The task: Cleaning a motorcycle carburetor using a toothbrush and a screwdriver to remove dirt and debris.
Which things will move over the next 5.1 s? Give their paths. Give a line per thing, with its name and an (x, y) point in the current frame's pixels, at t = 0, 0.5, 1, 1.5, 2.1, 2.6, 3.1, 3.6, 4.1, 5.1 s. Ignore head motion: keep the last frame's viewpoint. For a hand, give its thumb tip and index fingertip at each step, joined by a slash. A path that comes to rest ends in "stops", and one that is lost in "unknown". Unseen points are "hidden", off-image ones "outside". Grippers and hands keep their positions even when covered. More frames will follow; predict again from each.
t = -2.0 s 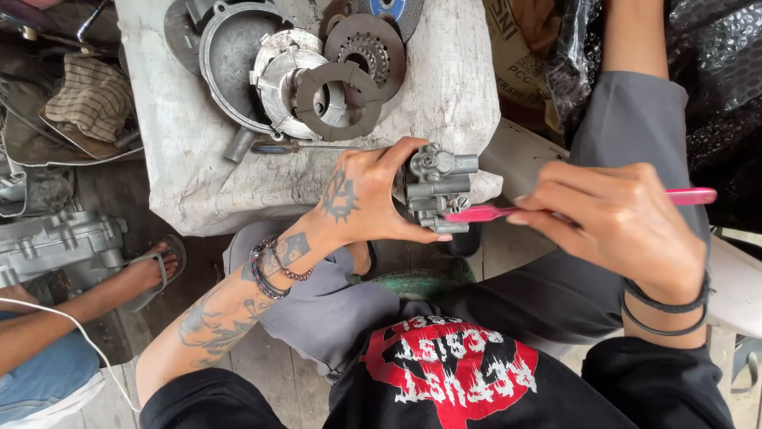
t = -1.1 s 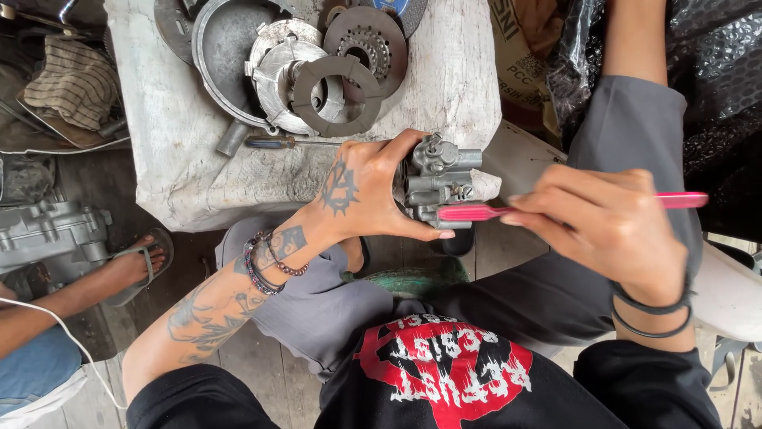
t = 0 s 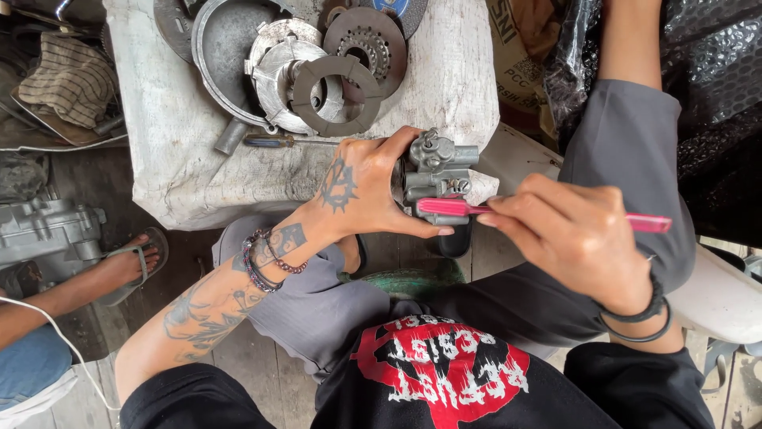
grey metal carburetor: (438, 176) (457, 191) (439, 175) (450, 174) (452, 176) (442, 173) (444, 178) (450, 180) (461, 169) (455, 180)
pink toothbrush: (543, 216) (579, 232) (602, 209) (565, 202) (609, 207) (574, 219) (457, 263) (433, 268) (432, 265) (569, 217)
left hand: (452, 232)/(421, 137) (468, 238)/(452, 144) (443, 216)/(435, 112) (454, 215)/(450, 127) (456, 217)/(456, 125) (427, 224)/(437, 119) (428, 210)/(443, 128) (402, 169)/(446, 130) (423, 156)/(459, 127) (414, 157)/(459, 141)
right hand: (482, 213)/(503, 210) (512, 229)/(535, 228) (579, 203)/(566, 198) (523, 203)/(508, 199) (564, 209)/(548, 188) (558, 227)/(563, 218) (459, 270)/(459, 264) (436, 262)/(437, 269) (451, 243)/(437, 241) (564, 209)/(552, 212)

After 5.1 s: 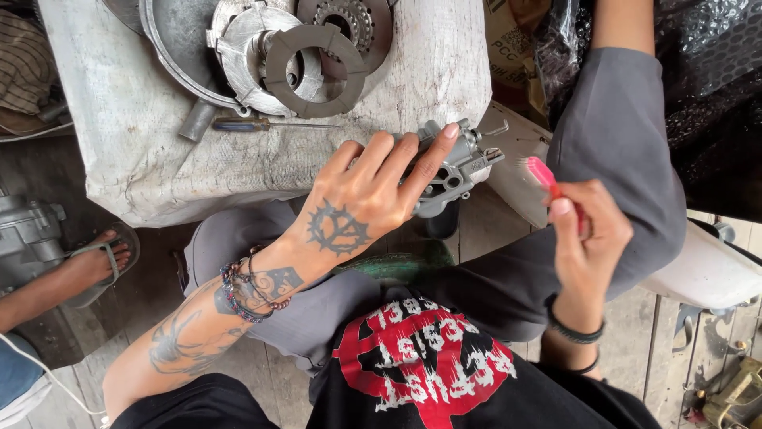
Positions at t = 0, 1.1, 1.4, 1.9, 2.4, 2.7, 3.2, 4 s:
pink toothbrush: (564, 203) (545, 188) (498, 207) (538, 207) (542, 190) (563, 142) (589, 97) (604, 94)
left hand: (404, 145)/(453, 126) (395, 166)/(451, 118) (441, 208)/(454, 115) (422, 208)/(453, 121) (432, 223)/(452, 117) (431, 219)/(452, 119) (427, 224)/(449, 120) (423, 222)/(447, 121)
right hand: (560, 195)/(546, 197) (535, 179)/(533, 190) (493, 204)/(492, 203) (532, 206)/(532, 208) (534, 183)/(532, 190) (539, 142)/(532, 144) (491, 175)/(540, 135) (506, 142)/(551, 119)

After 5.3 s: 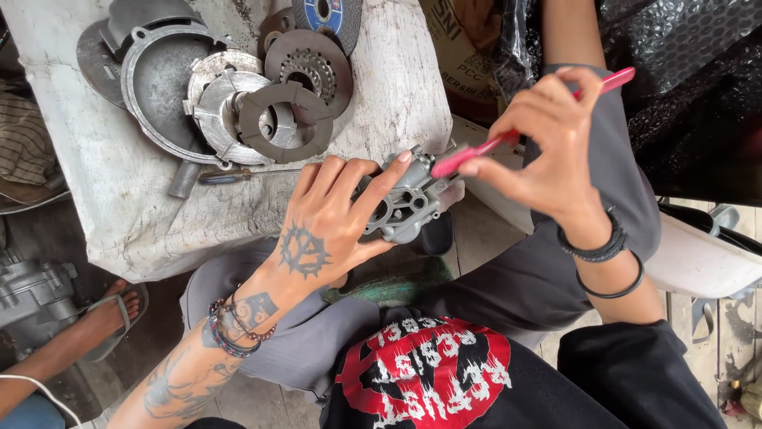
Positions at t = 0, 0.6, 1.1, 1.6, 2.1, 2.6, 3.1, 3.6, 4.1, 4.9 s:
pink toothbrush: (531, 123) (514, 126) (569, 92) (527, 123) (577, 89) (548, 103) (525, 105) (483, 194) (447, 251) (444, 252)
left hand: (402, 245)/(405, 156) (400, 243)/(403, 154) (407, 244)/(404, 155) (409, 244)/(404, 154) (414, 242)/(404, 152) (413, 242)/(404, 150) (408, 245)/(406, 152) (421, 236)/(387, 154) (416, 237)/(391, 158) (409, 239)/(387, 156)
right hand: (460, 173)/(495, 146) (455, 165)/(490, 144) (503, 112)/(533, 109) (471, 166)/(498, 147) (486, 111)/(534, 104) (517, 89)/(524, 98) (523, 101)/(518, 125) (475, 191)/(473, 171) (437, 230)/(437, 203) (433, 224)/(445, 188)

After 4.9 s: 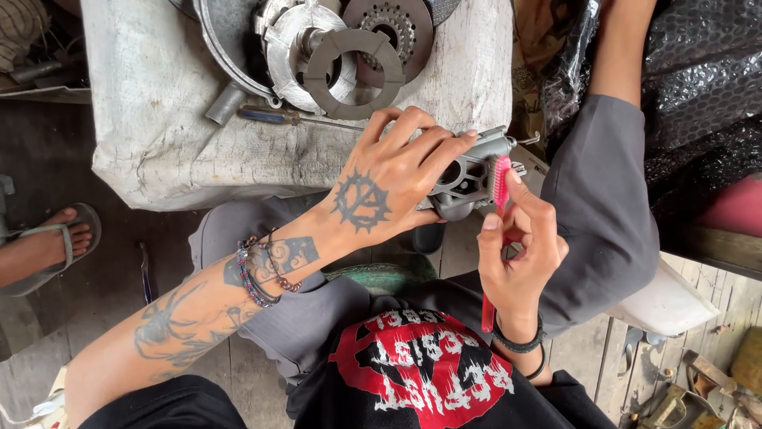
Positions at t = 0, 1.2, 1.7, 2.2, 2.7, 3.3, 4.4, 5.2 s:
pink toothbrush: (495, 241) (483, 247) (481, 244) (478, 241) (475, 235) (467, 252) (482, 245) (463, 241)
left hand: (448, 225)/(467, 134) (444, 217)/(474, 141) (445, 217)/(476, 141) (440, 214)/(469, 139) (457, 232)/(467, 141) (468, 210)/(480, 130) (449, 218)/(474, 134) (458, 203)/(473, 136)
right hand: (493, 211)/(509, 180) (484, 222)/(498, 203) (480, 216)/(490, 208) (484, 212)/(484, 187) (473, 199)/(486, 182) (468, 220)/(478, 217) (481, 208)/(481, 181) (453, 212)/(449, 188)

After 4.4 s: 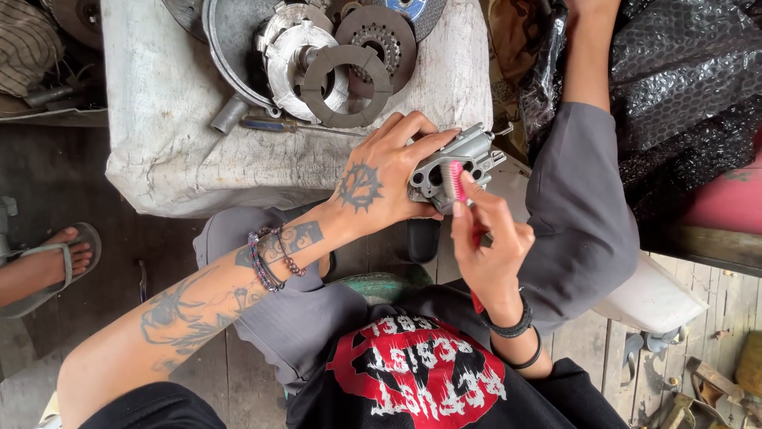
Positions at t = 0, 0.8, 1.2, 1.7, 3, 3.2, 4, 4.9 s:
grey metal carburetor: (455, 170) (453, 169) (449, 172) (439, 174) (446, 173) (452, 175) (446, 173) (446, 176)
pink toothbrush: (467, 236) (448, 232) (484, 261) (561, 100) (497, 188) (567, 156) (543, 149) (561, 128)
left hand: (436, 216)/(454, 136) (443, 201)/(453, 137) (440, 215)/(451, 138) (432, 220)/(442, 141) (477, 220)/(435, 126) (477, 221)/(438, 132) (479, 215)/(432, 133) (477, 219)/(430, 136)
right hand: (464, 202)/(462, 177) (438, 206)/(433, 183) (469, 231)/(467, 211) (557, 88)/(546, 74) (451, 213)/(455, 160) (557, 197)/(532, 148) (480, 188)/(507, 168) (484, 182)/(515, 155)

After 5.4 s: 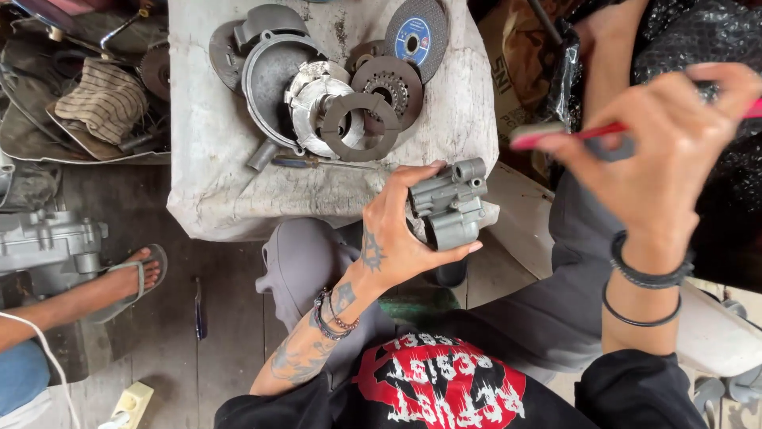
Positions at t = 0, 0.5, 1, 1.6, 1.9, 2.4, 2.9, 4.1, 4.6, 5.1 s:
grey metal carburetor: (448, 204) (452, 205) (436, 204) (223, 251) (240, 265) (368, 269) (406, 240) (395, 227) (386, 231) (393, 221)
pink toothbrush: (637, 124) (620, 160) (638, 116) (395, 79) (359, 54) stops
screwdriver with dark blue handle: (314, 164) (314, 164) (314, 164) (314, 164) (319, 163) (471, 108) (504, 318) (528, 301) (598, 224) (549, 193)
left hand: (479, 244)/(431, 169) (483, 243)/(437, 169) (472, 247)/(415, 168) (272, 312)/(247, 199) (203, 331)/(235, 209) (411, 304)/(347, 236) (440, 259)/(399, 218) (420, 233)/(392, 207) (427, 254)/(372, 212) (430, 246)/(379, 199)
right hand: (522, 149)/(605, 142) (518, 189)/(584, 172) (561, 124)/(615, 123) (378, 67)/(372, 29) (328, 172)/(343, 160) (446, 134)/(442, 164) (495, 308)/(495, 283) (514, 279)/(511, 251) (598, 199)/(595, 184) (534, 193)/(537, 183)

